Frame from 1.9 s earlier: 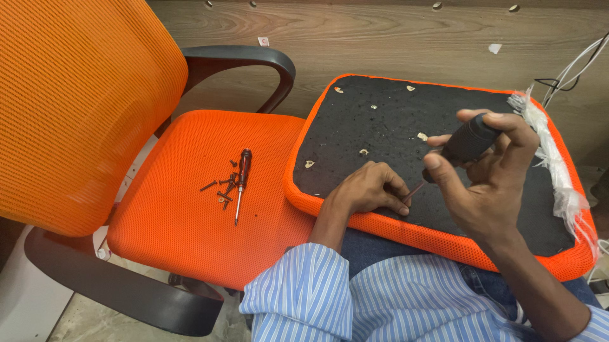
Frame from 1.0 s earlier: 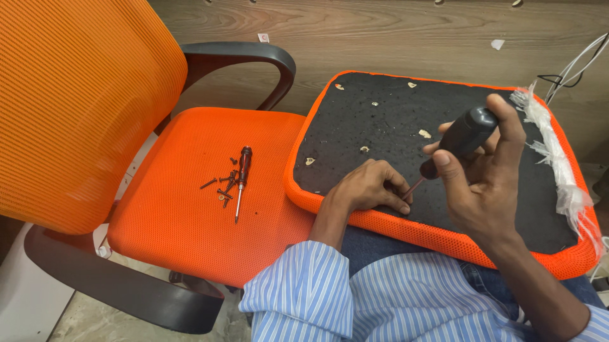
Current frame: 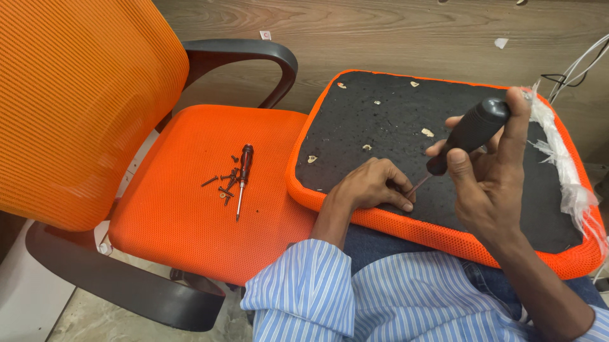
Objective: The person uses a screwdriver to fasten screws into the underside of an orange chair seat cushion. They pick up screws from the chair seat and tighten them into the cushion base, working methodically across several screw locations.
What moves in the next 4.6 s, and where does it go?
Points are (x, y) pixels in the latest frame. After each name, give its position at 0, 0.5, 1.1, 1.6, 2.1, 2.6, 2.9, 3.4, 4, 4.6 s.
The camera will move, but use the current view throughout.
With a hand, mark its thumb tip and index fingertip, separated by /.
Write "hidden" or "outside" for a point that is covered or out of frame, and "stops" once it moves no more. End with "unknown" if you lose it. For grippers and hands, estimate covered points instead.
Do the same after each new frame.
black-handled screwdriver: (463, 140) (466, 149) (467, 154) (475, 164) (471, 156) (467, 149) (462, 146) (442, 144) (461, 139) (461, 140)
left hand: (409, 210)/(411, 202) (410, 208)/(412, 201) (410, 209)/(414, 201) (410, 208)/(416, 201) (410, 208)/(415, 198) (409, 209)/(409, 199) (406, 208)/(406, 199) (408, 210)/(399, 198) (405, 208)/(404, 199) (408, 206)/(409, 198)
right hand: (450, 152)/(513, 99) (437, 161)/(506, 116) (434, 159)/(503, 123) (434, 162)/(506, 136) (440, 158)/(513, 133) (441, 156)/(510, 123) (442, 158)/(507, 118) (426, 163)/(479, 102) (444, 153)/(497, 113) (442, 158)/(494, 111)

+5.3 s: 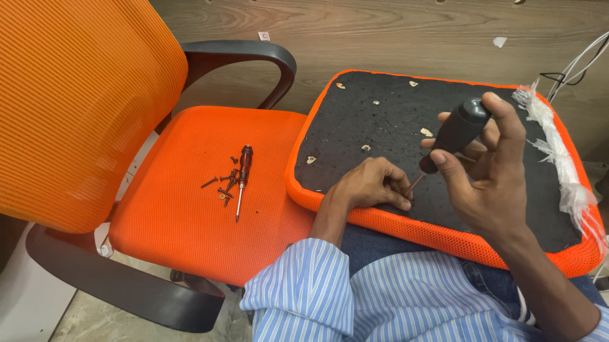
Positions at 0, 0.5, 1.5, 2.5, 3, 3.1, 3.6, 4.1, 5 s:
black-handled screwdriver: (449, 139) (454, 147) (456, 138) (452, 139) (461, 149) (455, 151) (454, 151) (445, 154) (460, 150)
right hand: (435, 156)/(486, 98) (430, 155)/(490, 111) (439, 154)/(491, 110) (432, 135)/(483, 97) (449, 138)/(501, 117) (460, 141)/(499, 120) (448, 147)/(493, 120) (435, 153)/(476, 122) (452, 155)/(495, 121)

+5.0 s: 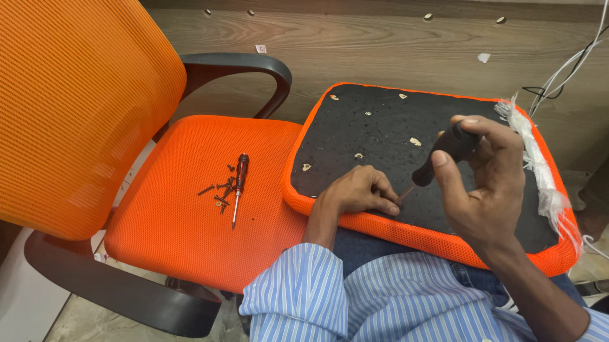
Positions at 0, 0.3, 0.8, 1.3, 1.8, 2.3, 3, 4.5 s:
right hand: (435, 158)/(471, 127) (418, 168)/(465, 124) (414, 170)/(468, 137) (422, 160)/(465, 128) (432, 157)/(468, 123) (425, 158)/(468, 130) (426, 164)/(455, 134) (419, 155)/(464, 119)

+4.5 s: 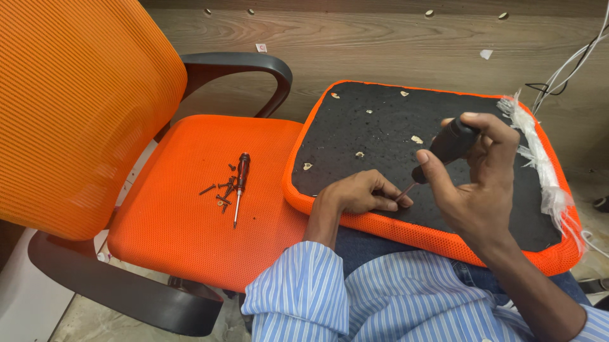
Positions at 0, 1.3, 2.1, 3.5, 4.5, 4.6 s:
black-handled screwdriver: (442, 151) (435, 154) (438, 152) (445, 154) (455, 153) (449, 148)
right hand: (421, 154)/(467, 118) (411, 165)/(460, 127) (421, 162)/(469, 130) (430, 156)/(478, 126) (436, 154)/(493, 125) (440, 151)/(484, 120)

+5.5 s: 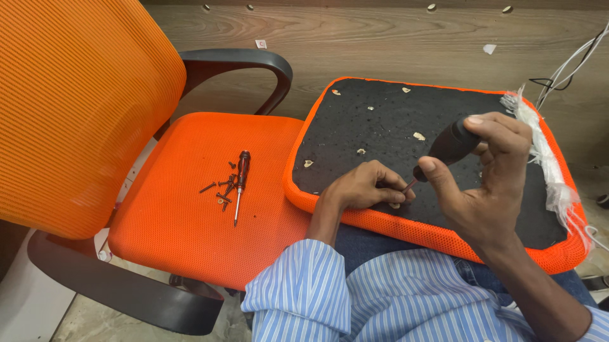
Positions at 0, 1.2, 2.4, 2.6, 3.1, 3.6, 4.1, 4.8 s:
right hand: (425, 162)/(475, 124) (430, 156)/(481, 115) (437, 153)/(466, 110) (413, 167)/(472, 116) (423, 166)/(478, 121) (429, 160)/(486, 117) (426, 166)/(490, 129) (427, 168)/(484, 127)

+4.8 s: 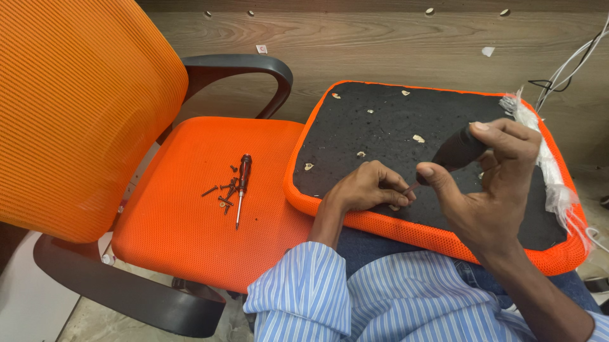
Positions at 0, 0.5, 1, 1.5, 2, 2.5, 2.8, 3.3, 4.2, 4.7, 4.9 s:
black-handled screwdriver: (449, 157) (456, 155) (457, 155) (460, 160) (447, 156) (447, 153) (455, 153) (458, 147) (454, 142) (454, 152) (457, 145)
right hand: (424, 169)/(480, 128) (428, 164)/(495, 126) (434, 165)/(495, 133) (436, 163)/(500, 132) (447, 163)/(482, 128) (443, 162)/(483, 123) (443, 161)/(488, 128) (441, 152)/(494, 121) (450, 151)/(483, 115) (431, 165)/(492, 123) (448, 159)/(489, 119)

